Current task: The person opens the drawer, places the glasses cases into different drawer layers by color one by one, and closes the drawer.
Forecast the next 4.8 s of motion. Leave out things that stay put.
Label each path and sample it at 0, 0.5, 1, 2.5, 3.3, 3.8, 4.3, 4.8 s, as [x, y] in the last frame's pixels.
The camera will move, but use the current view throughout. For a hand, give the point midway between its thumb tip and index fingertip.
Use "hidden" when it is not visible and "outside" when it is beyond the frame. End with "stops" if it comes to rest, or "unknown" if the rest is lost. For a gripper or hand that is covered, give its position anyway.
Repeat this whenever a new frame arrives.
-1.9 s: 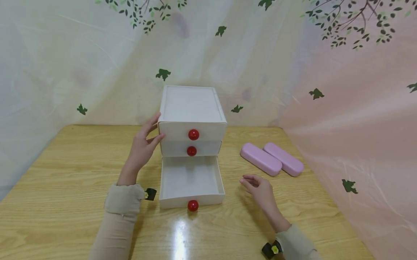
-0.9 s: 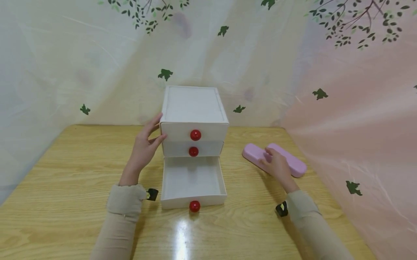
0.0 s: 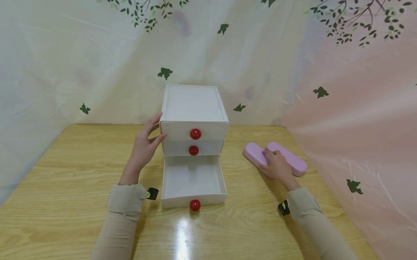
pink glasses case: [264, 159] [262, 161] [258, 164] [232, 169] [213, 172] [202, 172] [199, 173] [193, 173]
right hand: [262, 158] [260, 160] [260, 162] [237, 173] [217, 176] [205, 177] [200, 176] [193, 175]

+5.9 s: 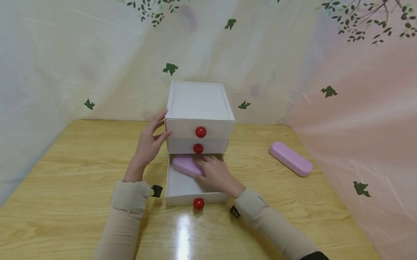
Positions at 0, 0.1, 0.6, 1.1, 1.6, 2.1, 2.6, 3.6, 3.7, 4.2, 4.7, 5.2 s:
pink glasses case: [291, 158] [291, 158] [291, 158] [291, 158] [291, 158] [291, 158] [291, 158] [291, 158] [291, 158] [292, 158] [290, 160] [282, 164]
right hand: [195, 167] [195, 165] [197, 161] [197, 160] [200, 163] [211, 169] [228, 165] [275, 156] [279, 155] [286, 157] [286, 157] [281, 160]

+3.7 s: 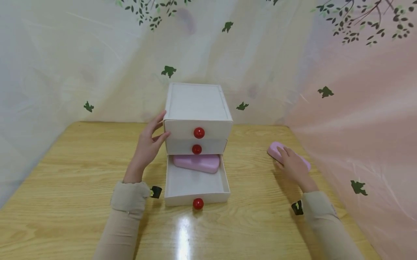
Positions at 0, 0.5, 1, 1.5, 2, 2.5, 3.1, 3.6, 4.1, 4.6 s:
pink glasses case: [289, 158] [289, 158] [287, 160] [280, 164] [269, 164] [255, 165] [239, 169] [220, 170] [202, 172] [195, 177]
right hand: [277, 156] [284, 157] [284, 157] [279, 160] [270, 163] [258, 168] [241, 172] [224, 174] [206, 175] [196, 180]

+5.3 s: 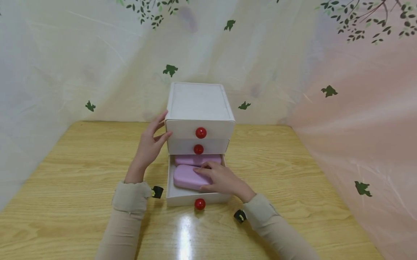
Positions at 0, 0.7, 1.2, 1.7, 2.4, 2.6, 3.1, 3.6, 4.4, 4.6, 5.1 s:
right hand: [197, 180] [198, 181] [202, 176] [204, 180] [204, 201] [205, 205] [205, 208] [202, 206] [202, 205] [201, 205] [200, 201]

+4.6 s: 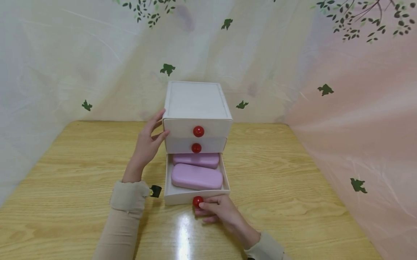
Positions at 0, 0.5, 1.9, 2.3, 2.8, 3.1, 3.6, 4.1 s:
white drawer with red knob: [197, 181] [196, 178] [195, 171] [195, 168] [195, 165] [194, 162] stops
right hand: [199, 204] [198, 200] [197, 185] [196, 179] [195, 173] [195, 170] [195, 164] [196, 164]

